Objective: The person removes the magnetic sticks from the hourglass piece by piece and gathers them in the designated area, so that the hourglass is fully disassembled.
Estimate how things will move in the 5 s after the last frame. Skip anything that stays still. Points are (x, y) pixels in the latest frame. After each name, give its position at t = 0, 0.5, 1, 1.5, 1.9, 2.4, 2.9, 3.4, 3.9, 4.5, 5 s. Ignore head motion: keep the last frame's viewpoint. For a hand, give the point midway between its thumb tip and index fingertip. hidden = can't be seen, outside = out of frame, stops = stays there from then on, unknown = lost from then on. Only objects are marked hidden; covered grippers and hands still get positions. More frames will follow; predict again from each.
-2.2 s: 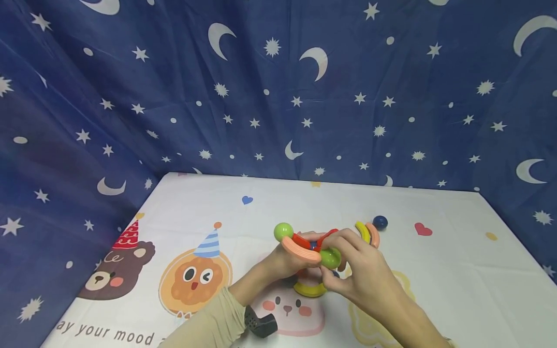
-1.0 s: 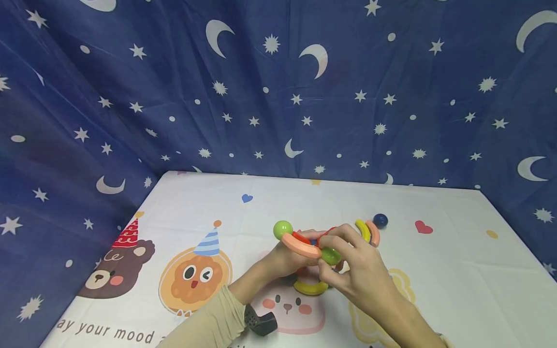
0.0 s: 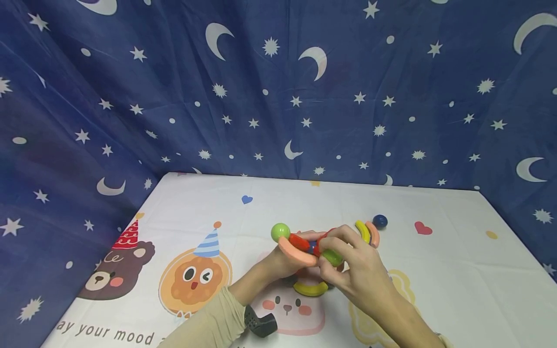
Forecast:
green magnetic ball: (331, 257) (331, 256) (330, 255) (329, 250) (345, 241) (359, 234) (380, 218) (385, 217) (400, 217) (398, 222) (396, 223)
right hand: (321, 256) (320, 255) (321, 250) (323, 244) (343, 231) (359, 224) (377, 219) (385, 218) (398, 218) (399, 221) (398, 223)

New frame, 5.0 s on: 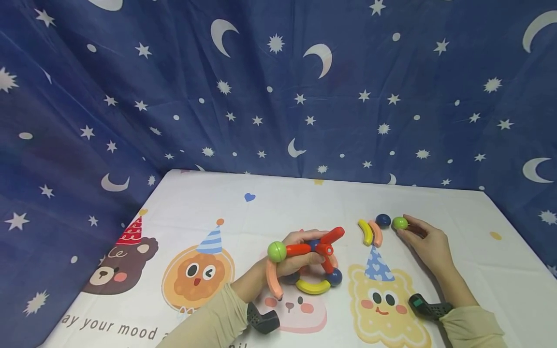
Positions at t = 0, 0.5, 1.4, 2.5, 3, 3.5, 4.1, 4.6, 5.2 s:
peach curved magnetic stick: (272, 278) (272, 278) (272, 278) (271, 275) (270, 271) (287, 262) (301, 250) (309, 242) (316, 239)
right hand: (402, 223) (401, 223) (399, 208) (270, 293) (270, 289) (292, 264) (309, 251) (319, 240) (328, 234)

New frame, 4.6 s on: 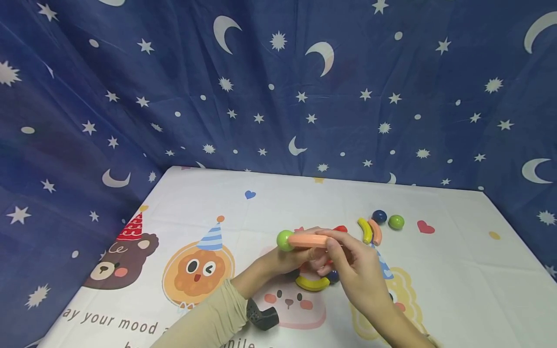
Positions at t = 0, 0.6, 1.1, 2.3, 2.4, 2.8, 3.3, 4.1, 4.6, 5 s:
peach curved magnetic stick: (309, 240) (316, 236) (321, 232) (336, 231) (336, 230) (351, 216) (403, 184) (415, 196) (368, 222) (359, 229)
right hand: (319, 237) (329, 231) (333, 229) (342, 225) (345, 222) (362, 214) (412, 188) (424, 191) (375, 209) (356, 220)

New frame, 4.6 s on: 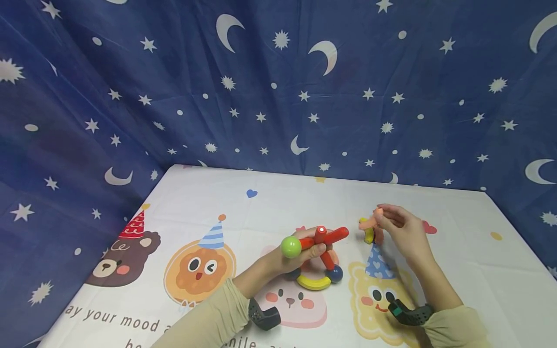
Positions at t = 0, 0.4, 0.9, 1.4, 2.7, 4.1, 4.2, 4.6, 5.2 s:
peach curved magnetic stick: (370, 222) (360, 229) (359, 232) (357, 235) (357, 230) stops
red magnetic stick: (337, 235) (337, 235) (337, 235) (337, 235) (337, 235) (335, 242) (336, 242) (351, 233) (385, 229)
right hand: (377, 209) (358, 220) (355, 224) (356, 242) (343, 226) (334, 239) (336, 237) (351, 228) (384, 224)

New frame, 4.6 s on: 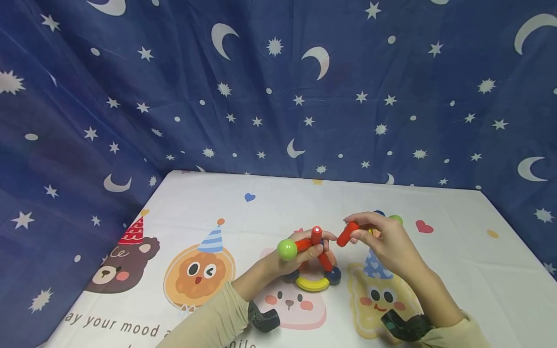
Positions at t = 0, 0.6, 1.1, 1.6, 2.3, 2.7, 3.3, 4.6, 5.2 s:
red magnetic stick: (347, 233) (380, 228) (393, 240) (393, 242) (391, 243) (391, 242) hidden (391, 242) (391, 242)
red magnetic stick: (316, 235) (316, 235) (316, 235) (316, 235) (316, 235) (316, 235) (316, 235) (318, 238) (349, 216)
right hand: (347, 228) (379, 224) (389, 234) (387, 236) (386, 245) (387, 243) (357, 221) (315, 242) (347, 219)

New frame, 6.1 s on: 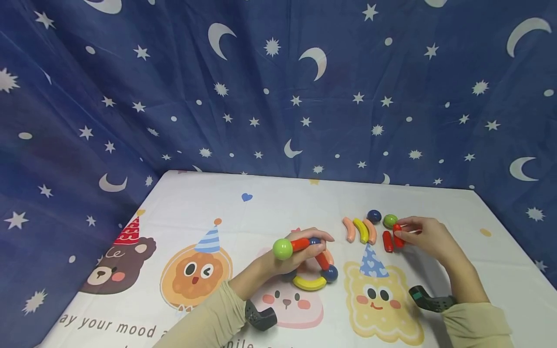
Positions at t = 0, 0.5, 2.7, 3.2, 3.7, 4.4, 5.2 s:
green magnetic ball: (282, 249) (282, 249) (286, 246) (286, 244) (294, 237) (376, 202) (407, 212)
right hand: (394, 229) (395, 236) (280, 248) (279, 247) (289, 238) (373, 206) (407, 213)

